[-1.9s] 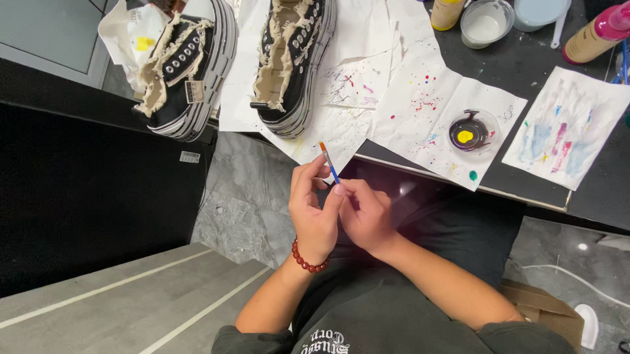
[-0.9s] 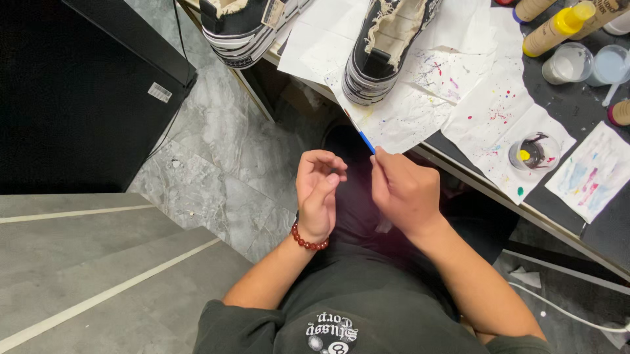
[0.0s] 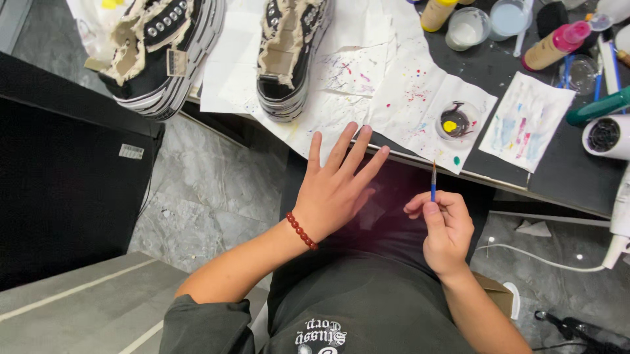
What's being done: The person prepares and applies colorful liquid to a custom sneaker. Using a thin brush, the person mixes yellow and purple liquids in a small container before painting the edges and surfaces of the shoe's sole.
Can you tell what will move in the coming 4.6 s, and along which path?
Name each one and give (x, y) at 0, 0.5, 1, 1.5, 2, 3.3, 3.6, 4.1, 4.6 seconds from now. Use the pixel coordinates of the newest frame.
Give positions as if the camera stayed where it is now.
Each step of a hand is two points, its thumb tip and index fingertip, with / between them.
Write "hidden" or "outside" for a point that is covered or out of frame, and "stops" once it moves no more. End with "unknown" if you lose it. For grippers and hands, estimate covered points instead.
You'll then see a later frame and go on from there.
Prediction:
thin blue paintbrush: (433, 201) (514, 188) (584, 101) (585, 123) (531, 121) (523, 111) (522, 114) (514, 121) (521, 115)
left hand: (368, 192)/(384, 148) (424, 167)/(426, 125) (472, 139)/(470, 71) (463, 136)/(454, 77) (467, 132)/(451, 70) (464, 134)/(447, 66) (464, 135)/(448, 65) stops
right hand: (430, 205)/(426, 201) (511, 193)/(516, 174) (575, 127)/(569, 121) (590, 115)/(556, 122) (511, 110)/(509, 119) (501, 102)/(503, 107) (501, 107)/(501, 110) (492, 116)/(496, 115) (498, 108)/(506, 109)

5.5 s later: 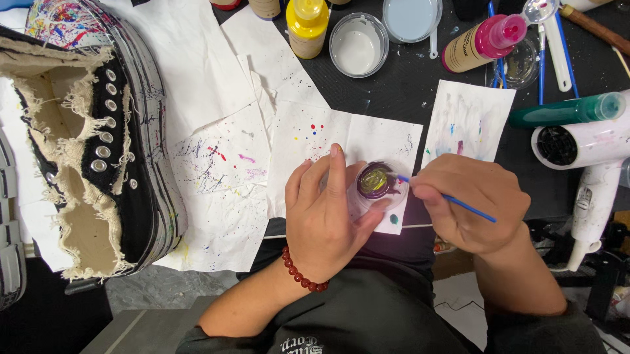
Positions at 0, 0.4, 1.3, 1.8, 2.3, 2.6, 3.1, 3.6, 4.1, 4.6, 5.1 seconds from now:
thin blue paintbrush: (437, 195) (437, 197) (442, 195) (443, 203) (440, 216) (448, 209) (446, 202) (435, 216) (455, 204) (450, 200) (438, 213)
left hand: (383, 203)/(333, 146) (382, 202)/(332, 145) (385, 202)/(337, 144) (383, 203)/(337, 144) (383, 199)/(348, 146) (382, 198)/(344, 148) (385, 195)/(339, 144) (386, 197)/(338, 142) (385, 199)/(343, 144) stops
right hand: (411, 182)/(420, 180) (413, 184)/(420, 181) (414, 177)/(419, 178) (419, 191)/(422, 189) (415, 206)/(421, 203) (424, 193)/(425, 190) (420, 185)/(424, 180) (406, 211)/(411, 193) (425, 191)/(430, 186) (421, 185)/(426, 187) (412, 200)/(417, 197)

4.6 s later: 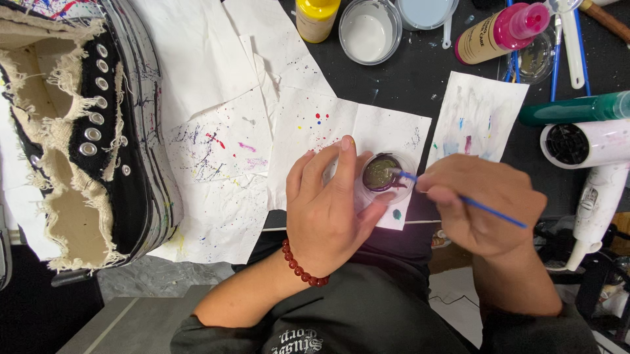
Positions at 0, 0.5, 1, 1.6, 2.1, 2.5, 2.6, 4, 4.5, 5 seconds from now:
thin blue paintbrush: (455, 197) (442, 210) (458, 197) (470, 200) (464, 189) (452, 206) (455, 191) (443, 206) (444, 207) (448, 200)
small clear plastic mixing cup with dark paint: (382, 177) (383, 176) (380, 177) (379, 174) (384, 175) (393, 186) (390, 185) stops
right hand: (425, 181)/(430, 182) (415, 196)/(420, 193) (429, 172)/(432, 179) (456, 184)/(446, 179) (443, 172)/(441, 180) (431, 193)/(436, 190) (432, 181)/(441, 184) (426, 202)/(427, 194) (422, 201)/(424, 198) (425, 198)/(428, 190)

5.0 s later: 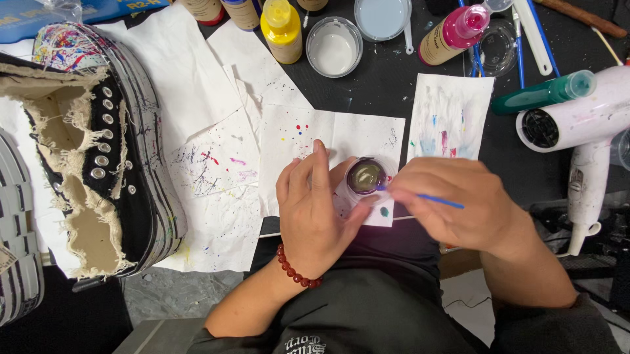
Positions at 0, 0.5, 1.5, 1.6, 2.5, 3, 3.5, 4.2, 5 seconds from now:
thin blue paintbrush: (417, 195) (440, 184) (448, 179) (450, 178) (451, 211) (462, 173) (468, 195) (452, 204) (445, 204)
left hand: (368, 196)/(316, 142) (370, 199)/(317, 143) (371, 201)/(317, 142) (372, 200)/(319, 142) (376, 202)/(324, 143) (374, 201)/(324, 142) (374, 200)/(333, 145) (372, 198)/(329, 143) (370, 199)/(327, 145)
right hand: (397, 194)/(398, 186) (418, 174)/(419, 176) (434, 170)/(422, 165) (439, 171)/(426, 163) (430, 197)/(426, 193) (450, 159)/(441, 162) (457, 187)/(448, 176) (440, 193)/(432, 185) (425, 187)/(421, 184)

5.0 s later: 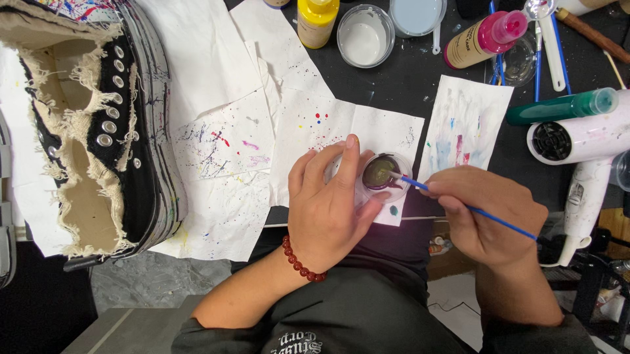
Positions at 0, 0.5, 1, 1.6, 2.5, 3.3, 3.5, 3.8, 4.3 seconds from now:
thin blue paintbrush: (460, 205) (458, 184) (471, 175) (458, 189) (478, 181) (448, 197) (443, 197) (445, 188) (433, 192)
right hand: (440, 186)/(436, 184) (440, 168)/(433, 172) (459, 159)/(447, 162) (439, 172)/(438, 171) (490, 178)/(466, 169) (431, 187)/(433, 187) (428, 187)/(428, 185) (430, 175)/(428, 174) (419, 184)/(421, 178)

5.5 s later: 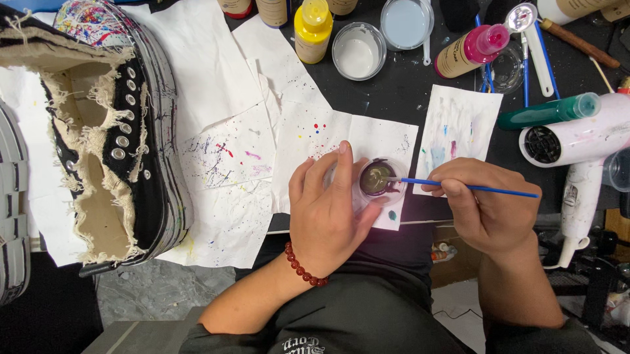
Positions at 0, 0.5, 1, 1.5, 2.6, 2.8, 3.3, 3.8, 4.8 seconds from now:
thin blue paintbrush: (459, 186) (464, 178) (459, 178) (440, 215) (460, 177) (453, 189) (437, 203) (496, 186) (505, 222)
small clear plastic mixing cup with dark paint: (379, 181) (377, 179) (375, 182) (375, 183) (372, 183) (373, 183) (376, 188) (379, 199) (379, 199)
left hand: (377, 203)/(342, 144) (378, 202)/(343, 142) (380, 203)/(344, 142) (378, 204)/(343, 143) (376, 203)/(343, 141) (377, 204)/(344, 143) (378, 201)/(347, 140) (382, 204)/(359, 146) outside
right hand: (446, 172)/(441, 174) (459, 165)/(447, 168) (450, 165)/(439, 175) (423, 206)/(422, 198) (453, 162)/(440, 167) (439, 177)/(434, 175) (421, 191)/(427, 188) (511, 188)/(483, 189) (541, 241)/(495, 221)

